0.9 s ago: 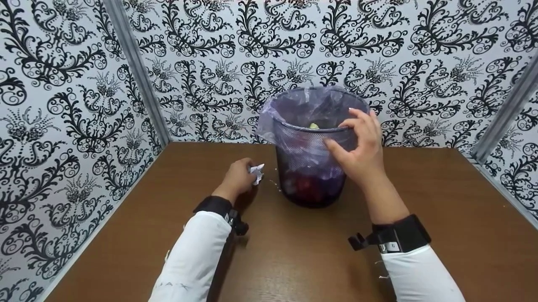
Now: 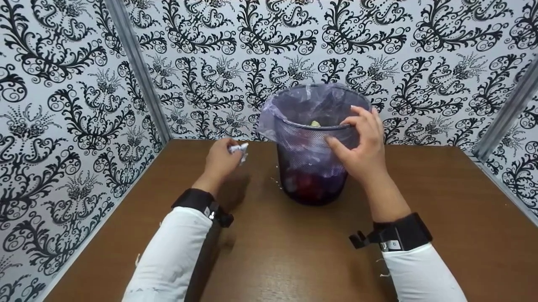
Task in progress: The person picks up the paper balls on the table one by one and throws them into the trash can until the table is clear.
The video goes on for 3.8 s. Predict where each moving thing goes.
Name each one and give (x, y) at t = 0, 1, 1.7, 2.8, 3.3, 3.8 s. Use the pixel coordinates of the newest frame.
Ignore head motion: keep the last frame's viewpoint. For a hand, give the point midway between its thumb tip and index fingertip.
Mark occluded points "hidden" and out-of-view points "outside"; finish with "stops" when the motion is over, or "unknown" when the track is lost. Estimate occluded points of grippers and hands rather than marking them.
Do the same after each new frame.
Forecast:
white crumpled paper ball: (240, 151) (251, 81) (317, 86) hidden hidden hidden
left hand: (240, 152) (255, 88) (317, 94) (317, 110) (308, 123) (306, 126)

